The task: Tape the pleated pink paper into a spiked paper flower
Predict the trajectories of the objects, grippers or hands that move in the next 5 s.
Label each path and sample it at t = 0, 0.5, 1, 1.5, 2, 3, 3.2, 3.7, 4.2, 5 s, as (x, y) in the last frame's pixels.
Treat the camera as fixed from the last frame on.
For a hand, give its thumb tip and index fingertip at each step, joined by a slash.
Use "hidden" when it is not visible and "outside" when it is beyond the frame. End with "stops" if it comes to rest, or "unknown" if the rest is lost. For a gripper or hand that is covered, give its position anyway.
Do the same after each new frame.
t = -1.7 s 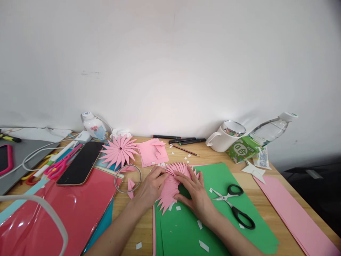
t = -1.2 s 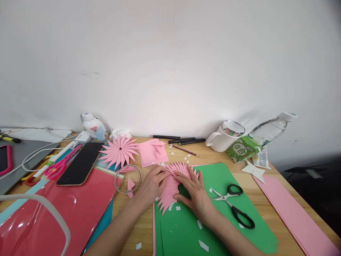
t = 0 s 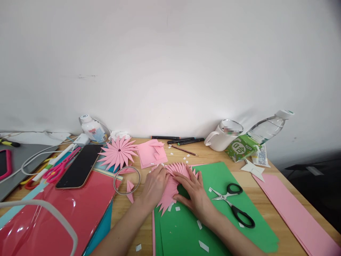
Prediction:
left hand: (167, 174)/(169, 179) (166, 176)/(169, 181) (166, 174)/(167, 181) (166, 176)/(168, 181) (162, 179)/(163, 179) (170, 204)/(172, 185) (170, 205)/(172, 186) (171, 205)/(172, 186) (172, 204)/(173, 183) (141, 181)/(151, 172)

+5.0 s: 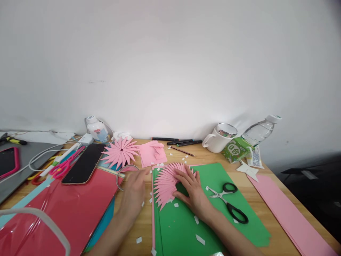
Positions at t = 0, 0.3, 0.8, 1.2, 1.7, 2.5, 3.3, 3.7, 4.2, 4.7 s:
thin roll of double-sided tape: (127, 177) (130, 177) (133, 160) (151, 163) (155, 168) (155, 170) (157, 177) (154, 170) (152, 174) (154, 180)
black-handled scissors: (228, 201) (228, 201) (225, 201) (229, 210) (223, 198) (174, 176) (176, 172) (185, 163) (178, 176) (172, 180)
left hand: (143, 177)/(152, 170) (136, 186)/(136, 184) (143, 166)/(137, 157) (155, 168)/(142, 147) (159, 174)/(154, 155) (157, 176)/(158, 167) (159, 178)/(157, 159) (158, 175)/(141, 151) (156, 171)/(133, 149) (158, 175)/(133, 148)
right hand: (174, 192)/(173, 177) (181, 184)/(179, 173) (243, 203)/(220, 192) (250, 222)/(225, 207) (225, 202)/(217, 187) (179, 176)/(166, 168) (181, 169)/(170, 168) (191, 161)/(181, 155) (186, 174)/(175, 168) (176, 181)/(168, 176)

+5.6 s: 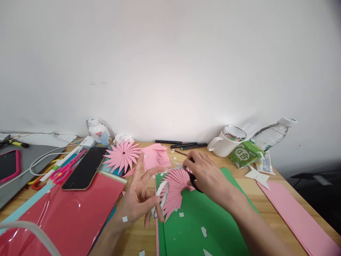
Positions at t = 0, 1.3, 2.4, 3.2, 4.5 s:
thin roll of double-sided tape: (161, 197) hidden (140, 188) stops
black-handled scissors: (192, 176) (231, 202) stops
left hand: (161, 191)/(136, 153) (150, 177)/(156, 161) (176, 172)/(167, 152) (177, 180)/(162, 161) (170, 182)/(169, 157)
right hand: (197, 176)/(187, 173) (170, 186)/(170, 186) (183, 191)/(176, 177) (186, 188)/(180, 187) (178, 201)/(177, 189)

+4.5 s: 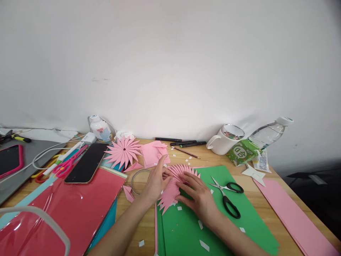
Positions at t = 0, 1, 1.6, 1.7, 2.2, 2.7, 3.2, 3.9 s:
left hand: (169, 177)/(169, 154) (175, 174)/(162, 151) (170, 176)/(169, 159) (171, 178)/(171, 163) (168, 175)/(171, 161) (166, 177)/(170, 162) (168, 176)/(173, 164) (170, 175)/(174, 162)
right hand: (176, 195)/(176, 184) (180, 175)/(178, 177) (180, 172)/(180, 179) (180, 171)/(180, 180) (179, 173)/(177, 173) (179, 176)/(178, 178) (180, 174)/(178, 179) (181, 187)/(178, 181)

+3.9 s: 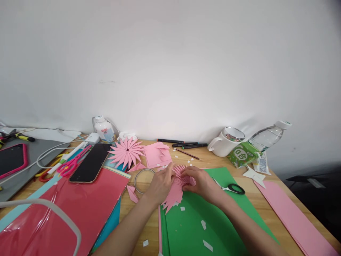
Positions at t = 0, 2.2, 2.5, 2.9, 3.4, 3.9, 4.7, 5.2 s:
right hand: (184, 188)/(181, 181) (184, 182)/(180, 184) (185, 183)/(179, 181) (184, 183)/(178, 180) (184, 184)/(181, 178) (184, 181)/(182, 184) stops

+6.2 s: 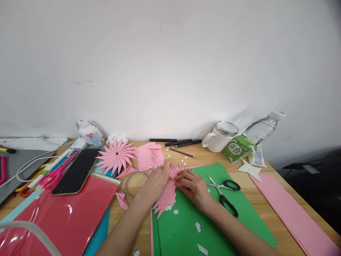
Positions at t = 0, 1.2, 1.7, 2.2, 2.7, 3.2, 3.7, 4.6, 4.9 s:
left hand: (164, 176)/(169, 170) (164, 178)/(171, 165) (166, 179)/(172, 167) (166, 178)/(171, 163) (165, 177)/(168, 163) (166, 178)/(168, 161) (166, 178)/(171, 164) (165, 196)/(163, 161) (166, 206)/(168, 174)
right hand: (176, 184)/(175, 188) (176, 184)/(175, 188) (176, 184)/(175, 187) (176, 183)/(175, 187) (176, 184)/(175, 188) (176, 183)/(175, 187) (176, 184)/(175, 187) (178, 183)/(172, 177) (177, 183)/(170, 180)

